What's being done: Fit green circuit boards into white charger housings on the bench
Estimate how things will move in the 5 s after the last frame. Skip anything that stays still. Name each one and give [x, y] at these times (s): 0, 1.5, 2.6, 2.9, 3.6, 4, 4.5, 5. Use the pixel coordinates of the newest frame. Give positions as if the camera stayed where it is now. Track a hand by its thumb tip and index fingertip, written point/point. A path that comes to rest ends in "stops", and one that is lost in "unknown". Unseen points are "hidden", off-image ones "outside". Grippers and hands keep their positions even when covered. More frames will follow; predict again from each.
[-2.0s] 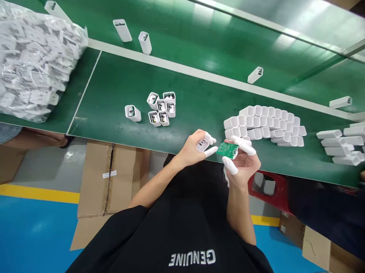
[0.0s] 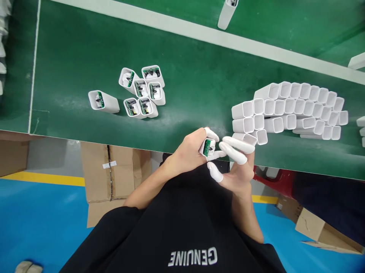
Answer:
white charger housing: [208, 147] hidden [290, 162] [281, 155] [278, 155] [272, 72] outside outside
left hand: [225, 154]/[215, 144] [215, 180]/[216, 145] [226, 156]/[208, 146] [224, 152]/[210, 137] [219, 150]/[207, 139] [233, 87]/[214, 80] [226, 17]/outside [220, 36]/[213, 33]
right hand: [208, 160]/[221, 146] [224, 177]/[222, 146] [232, 145]/[217, 138] [228, 143]/[217, 136] [227, 144]/[219, 137] [232, 143]/[216, 133] [221, 149]/[207, 147] [217, 147]/[205, 149]

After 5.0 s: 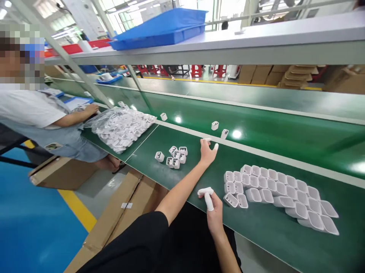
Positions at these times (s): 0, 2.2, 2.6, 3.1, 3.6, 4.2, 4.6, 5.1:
white charger housing: hidden [361, 155] [361, 155] [361, 155] [334, 144] [325, 147] [317, 133] [305, 127]
green circuit board: [314, 150] [314, 150] [314, 150] [314, 150] [329, 147] [342, 147] [334, 134] [335, 120]
right hand: [206, 193]/[200, 196] [332, 159]/[333, 159] [302, 157]/[313, 147] [301, 155]/[308, 146] [318, 146]/[316, 147] [321, 147]/[327, 148] [297, 148]/[302, 141] [327, 140]/[313, 131]

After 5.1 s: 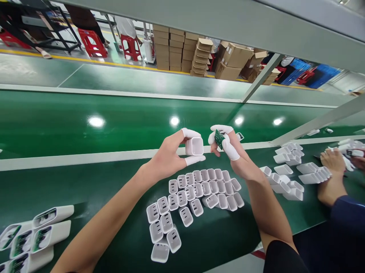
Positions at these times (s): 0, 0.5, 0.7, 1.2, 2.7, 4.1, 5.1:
white charger housing: [194, 146] [193, 151] [190, 152] [188, 152] [202, 176] hidden outside
green circuit board: [220, 139] [209, 154] [202, 157] [200, 158] [201, 176] hidden hidden
left hand: [205, 160]/[199, 141] [205, 163]/[206, 144] [205, 163]/[207, 145] [206, 163]/[207, 145] [221, 199]/[215, 154] unknown
right hand: [221, 140]/[210, 129] [210, 172]/[224, 144] [206, 175]/[215, 149] [205, 176]/[214, 151] [210, 211]/[232, 151] outside outside

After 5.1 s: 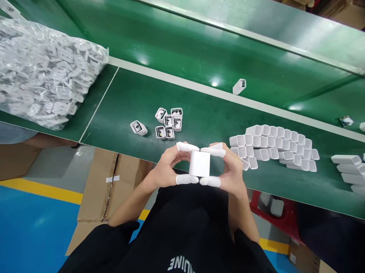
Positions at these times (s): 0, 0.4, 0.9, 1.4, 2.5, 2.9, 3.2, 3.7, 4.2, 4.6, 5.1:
white charger housing: [200, 164] [203, 158] [208, 156] [208, 154] [219, 164] [225, 161] [223, 161] [219, 164] [194, 166] [226, 80] [200, 50]
left hand: [198, 190]/[197, 151] [200, 168]/[194, 153] [206, 169]/[198, 148] [207, 164]/[197, 150] [220, 163]/[216, 146] [225, 157]/[219, 145] [225, 159]/[220, 149] [218, 161]/[215, 148] [197, 169]/[196, 163] [207, 91]/[208, 88] [195, 62]/[191, 45]
right hand: [197, 177]/[203, 152] [211, 163]/[204, 159] [216, 155]/[211, 159] [207, 154]/[208, 158] [205, 170]/[208, 164] [209, 164]/[208, 160] [207, 163]/[209, 162] [204, 167]/[209, 165] [188, 169]/[196, 163] [191, 167]/[199, 153] [189, 166]/[194, 158]

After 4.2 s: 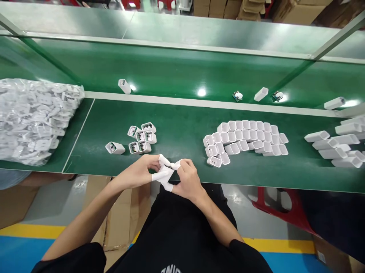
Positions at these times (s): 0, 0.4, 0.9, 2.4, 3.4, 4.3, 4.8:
white charger housing: [165, 174] [140, 98] [141, 74] [61, 36] stops
white charger housing: [261, 94] [261, 94] [261, 94] [178, 78] [201, 66] [239, 98] [239, 97]
green circuit board: [237, 96] [237, 96] [237, 96] [199, 96] [274, 45] hidden [322, 36]
left hand: [169, 176]/[169, 171] [167, 105]/[168, 101] [158, 82]/[151, 70] [188, 83]/[189, 78] [213, 76]/[203, 71] [273, 91]/[266, 82] [279, 87]/[263, 81]
right hand: [166, 178]/[171, 171] [168, 176]/[170, 161] [166, 175]/[167, 166] [205, 100]/[200, 96] [275, 54]/[286, 29] [261, 111]/[325, 48] [252, 109]/[312, 49]

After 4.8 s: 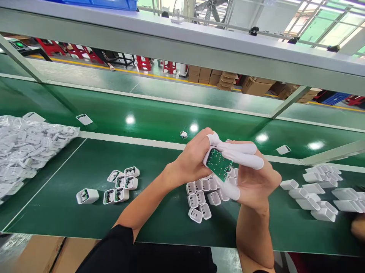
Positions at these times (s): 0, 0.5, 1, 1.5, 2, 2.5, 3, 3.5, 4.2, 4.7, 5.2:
white charger housing: [209, 157] [210, 155] [206, 142] [212, 147] [225, 143] [232, 146] [232, 143] [233, 142] [198, 148] [150, 167] [140, 181]
green circuit board: [219, 165] [218, 159] [205, 141] hidden hidden hidden hidden hidden hidden hidden hidden
green circuit board: [184, 134] [184, 134] [184, 134] [184, 134] [184, 134] [184, 134] [184, 134] [184, 134] [119, 122] [144, 175] [165, 203]
left hand: [229, 160]/[218, 156] [224, 158]/[216, 154] [227, 151]/[211, 145] [216, 167]/[219, 135] [224, 161]/[216, 140] [228, 158]/[217, 145] [230, 152]/[220, 140] [210, 124]/[211, 125] [129, 126]/[125, 122] [145, 175]/[150, 167] [166, 202]/[171, 197]
right hand: [213, 175]/[230, 155] [212, 168]/[225, 146] [214, 161]/[212, 140] [208, 156]/[220, 136] [236, 145]/[222, 136] [227, 139]/[224, 143] [229, 136]/[223, 137] [234, 134]/[235, 136] [203, 145]/[203, 141] [159, 161]/[162, 161] [151, 170]/[155, 169]

